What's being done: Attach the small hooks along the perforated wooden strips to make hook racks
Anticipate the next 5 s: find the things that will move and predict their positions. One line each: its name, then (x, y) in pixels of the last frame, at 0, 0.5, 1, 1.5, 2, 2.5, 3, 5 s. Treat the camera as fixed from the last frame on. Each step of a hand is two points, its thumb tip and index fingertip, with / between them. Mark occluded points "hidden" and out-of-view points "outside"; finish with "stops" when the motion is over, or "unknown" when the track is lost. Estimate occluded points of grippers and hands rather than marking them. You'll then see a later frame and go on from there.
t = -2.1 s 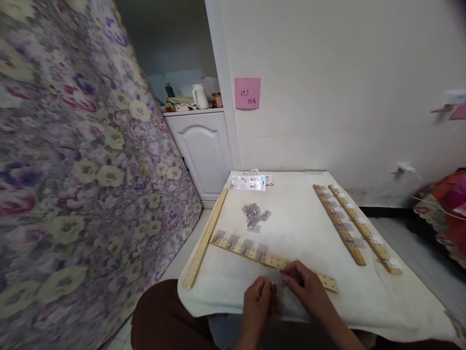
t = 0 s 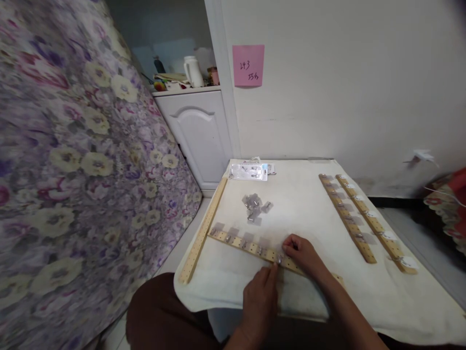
right hand: (285, 248)/(286, 250) (286, 247)/(286, 250) (286, 248)/(286, 250) (284, 248)/(282, 248) (282, 256)/(282, 248) (281, 256)/(282, 248) (280, 256)/(281, 247) (251, 223)/(249, 220)

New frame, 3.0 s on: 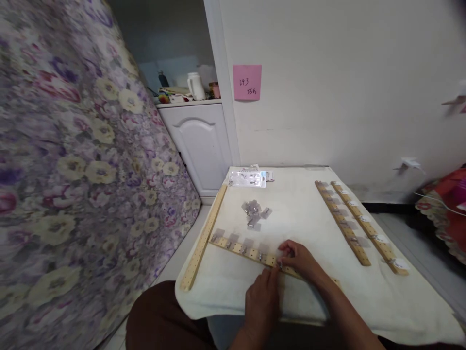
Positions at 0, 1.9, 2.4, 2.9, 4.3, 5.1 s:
clear adhesive hook: hidden (248, 224) (248, 225) (267, 221) (305, 283) (300, 267)
right hand: (280, 261)/(280, 253) (251, 229)/(249, 226) (249, 229)/(247, 227) (271, 222)/(271, 223) (314, 273)/(311, 273) (302, 254)/(299, 257)

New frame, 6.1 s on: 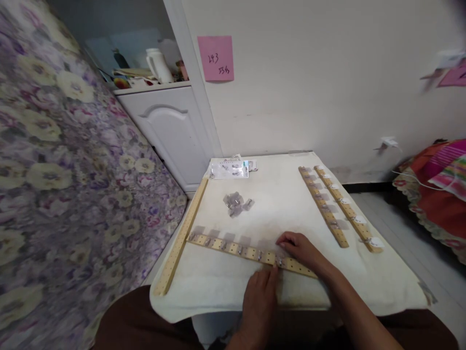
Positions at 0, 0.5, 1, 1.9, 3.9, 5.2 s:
clear adhesive hook: hidden hidden hidden hidden (271, 233) (279, 285)
left hand: (266, 290)/(277, 267) (266, 290)/(277, 267) (266, 288)/(277, 266) (266, 287)/(277, 266) (261, 278)/(263, 271) (272, 290)/(272, 280)
right hand: (282, 244)/(278, 246) (283, 245)/(279, 247) (281, 249)/(280, 248) (281, 258)/(280, 248) (274, 236)/(275, 237) (286, 275)/(282, 274)

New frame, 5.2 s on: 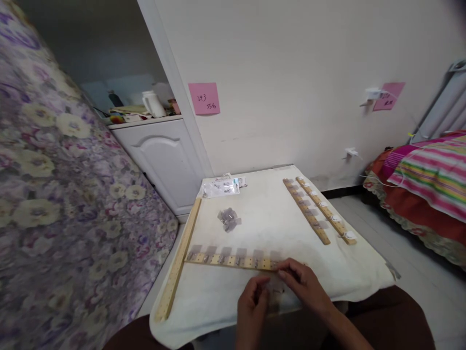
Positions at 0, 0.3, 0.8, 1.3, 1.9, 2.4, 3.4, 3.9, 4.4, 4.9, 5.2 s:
clear adhesive hook: (275, 284) (276, 281) (287, 289) (304, 283) (297, 263) stops
left hand: (269, 289)/(269, 282) (271, 285)/(269, 288) (281, 294)/(278, 296) (299, 297)/(296, 302) (288, 297)/(296, 277) (286, 295)/(295, 274) stops
right hand: (280, 273)/(277, 274) (283, 272)/(283, 283) (290, 276)/(294, 286) (306, 268)/(306, 274) (297, 251)/(299, 257) (297, 250)/(297, 256) (297, 252)/(297, 256) (297, 256)/(296, 255) (296, 261)/(296, 254) (295, 261)/(294, 252) (302, 252)/(299, 248)

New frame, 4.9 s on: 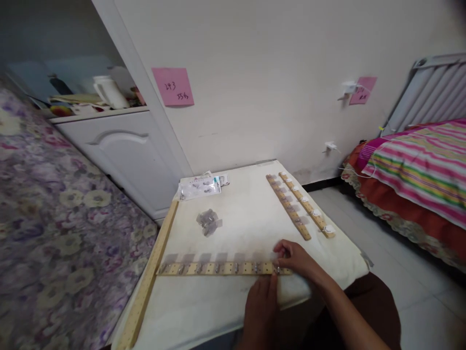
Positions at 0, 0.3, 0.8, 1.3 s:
left hand: (267, 295)/(275, 275) (269, 298)/(275, 275) (265, 304)/(273, 282) (255, 324)/(266, 305)
right hand: (277, 264)/(276, 254) (283, 254)/(281, 250) (290, 278)/(286, 267) (288, 283)/(285, 270)

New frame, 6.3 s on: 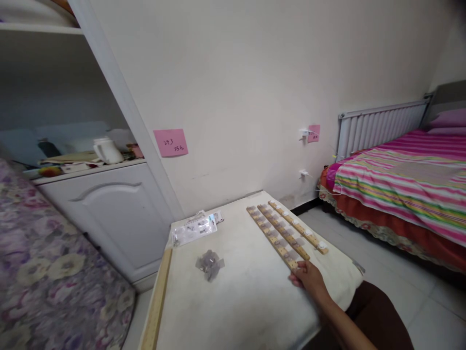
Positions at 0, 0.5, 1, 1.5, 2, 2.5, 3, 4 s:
perforated wooden strip: (159, 297) (159, 297) (159, 297) (152, 320) (256, 327) (258, 323) (245, 339) hidden
right hand: (292, 269)/(297, 266) (294, 271)/(297, 267) (301, 279)/(304, 275) (300, 284)/(300, 281) (310, 275)/(301, 273) (312, 284)/(310, 281) (313, 291)/(313, 286) (222, 279)/(220, 276)

